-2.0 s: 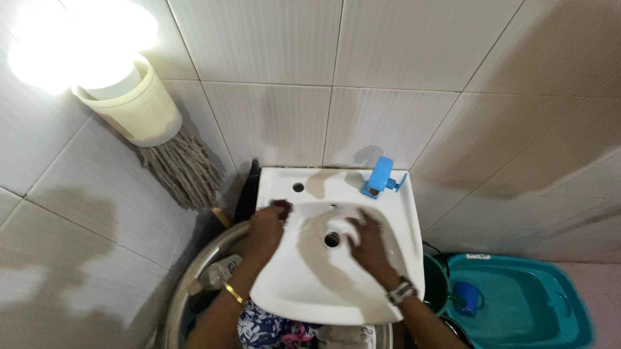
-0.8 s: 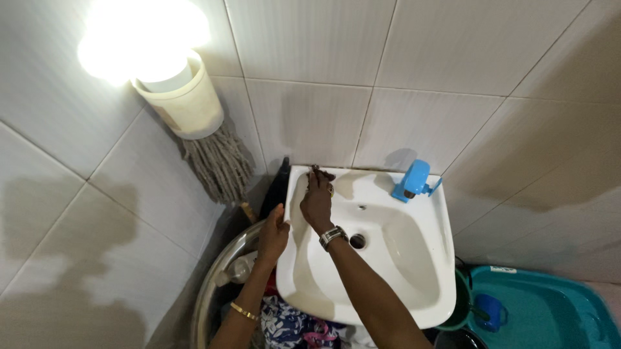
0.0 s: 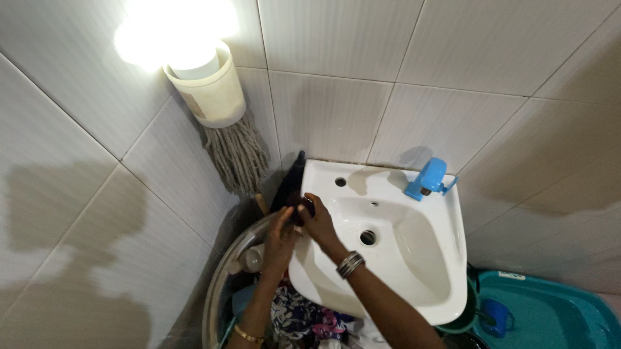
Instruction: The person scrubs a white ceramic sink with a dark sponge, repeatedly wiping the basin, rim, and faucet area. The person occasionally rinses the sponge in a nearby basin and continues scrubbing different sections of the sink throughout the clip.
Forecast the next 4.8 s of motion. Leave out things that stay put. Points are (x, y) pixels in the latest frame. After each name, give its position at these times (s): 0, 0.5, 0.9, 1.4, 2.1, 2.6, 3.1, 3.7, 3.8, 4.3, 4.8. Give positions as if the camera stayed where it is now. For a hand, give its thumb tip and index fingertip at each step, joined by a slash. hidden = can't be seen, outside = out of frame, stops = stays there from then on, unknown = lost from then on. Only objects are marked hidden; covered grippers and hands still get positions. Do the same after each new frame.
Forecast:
dark maroon scrubbing sponge: (302, 207) (307, 183) (307, 192) (308, 205) (303, 235) (299, 261) (312, 215) (353, 305) (354, 306) (318, 292) (419, 301)
left hand: (299, 228)/(289, 208) (303, 182)/(296, 180) (296, 203)/(298, 204) (295, 206)/(301, 198) (289, 262)/(292, 262) (297, 263)/(294, 247) (285, 239)/(279, 217) (298, 239)/(304, 221) (299, 238)/(304, 221) (302, 245)/(304, 226) (300, 257)/(305, 235)
right hand: (300, 207)/(302, 194) (332, 206)/(333, 182) (330, 205)/(332, 179) (331, 206)/(333, 179) (333, 207)/(334, 182) (311, 252)/(305, 239) (304, 235)/(305, 212) (363, 318)/(343, 302) (362, 318)/(345, 301) (319, 327)/(313, 283) (438, 315)/(410, 293)

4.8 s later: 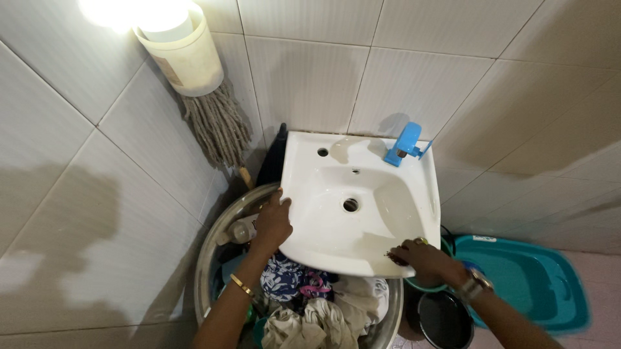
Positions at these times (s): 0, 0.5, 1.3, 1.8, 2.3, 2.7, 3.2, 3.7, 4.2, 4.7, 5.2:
dark maroon scrubbing sponge: (398, 256) (296, 169) (317, 151) (352, 148) (333, 157) (307, 211) (345, 224) (307, 226) (378, 256) (290, 241) (378, 263)
left hand: (286, 222)/(290, 202) (286, 220)/(288, 208) (298, 200)/(301, 182) (297, 190)/(299, 181) (296, 192)/(300, 184) (294, 190)/(298, 186) (294, 191)/(299, 183) (293, 190)/(298, 184) (295, 192)/(300, 181) (295, 193)/(298, 180) (292, 205)/(300, 180)
right hand: (415, 266)/(389, 250) (289, 198)/(283, 175) (310, 174)/(305, 162) (340, 164)/(342, 149) (318, 177)/(327, 152) (300, 230)/(306, 200) (349, 227)/(352, 224) (296, 244)/(295, 223) (388, 285)/(363, 261) (289, 268)/(275, 255) (392, 292)/(374, 286)

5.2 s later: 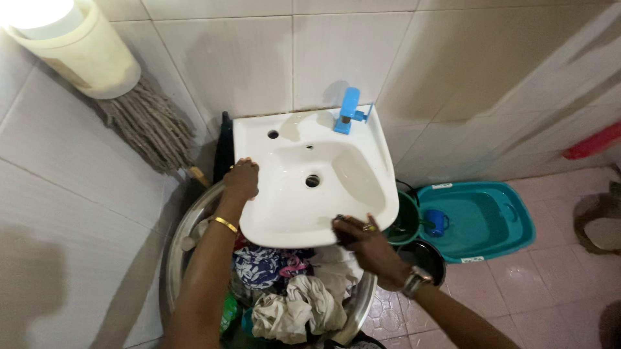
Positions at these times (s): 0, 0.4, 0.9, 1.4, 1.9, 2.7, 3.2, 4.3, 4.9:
dark maroon scrubbing sponge: (343, 230) (378, 212) (325, 229) (378, 186) (373, 160) (358, 139) (327, 222) (275, 165) (334, 154)
left hand: (251, 193)/(254, 167) (251, 192)/(255, 166) (251, 187)/(254, 165) (253, 179)/(253, 163) (253, 179)/(252, 163) (255, 175)/(253, 165) stops
right hand: (360, 254)/(344, 252) (382, 235)/(381, 238) (331, 254)/(324, 256) (383, 210)/(375, 199) (365, 185)/(363, 166) (352, 175)/(349, 147) (335, 222)/(325, 220) (270, 168)/(277, 162) (337, 151)/(345, 153)

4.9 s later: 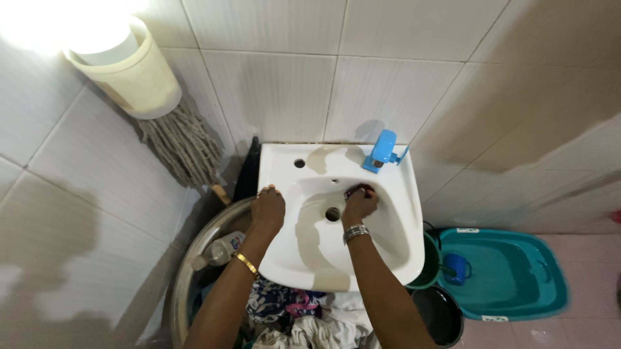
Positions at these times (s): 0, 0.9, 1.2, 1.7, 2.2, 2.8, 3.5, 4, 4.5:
dark maroon scrubbing sponge: (359, 191) (320, 207) (296, 231) (346, 212) (289, 220) (306, 256) (293, 252) (364, 206) (330, 211)
right hand: (363, 189)/(371, 191) (312, 233)/(306, 208) (293, 261)/(284, 241) (329, 241)/(331, 217) (281, 227)/(286, 214) (304, 280)/(296, 264) (292, 286)/(279, 259) (357, 241)/(356, 215) (320, 236)/(316, 213)

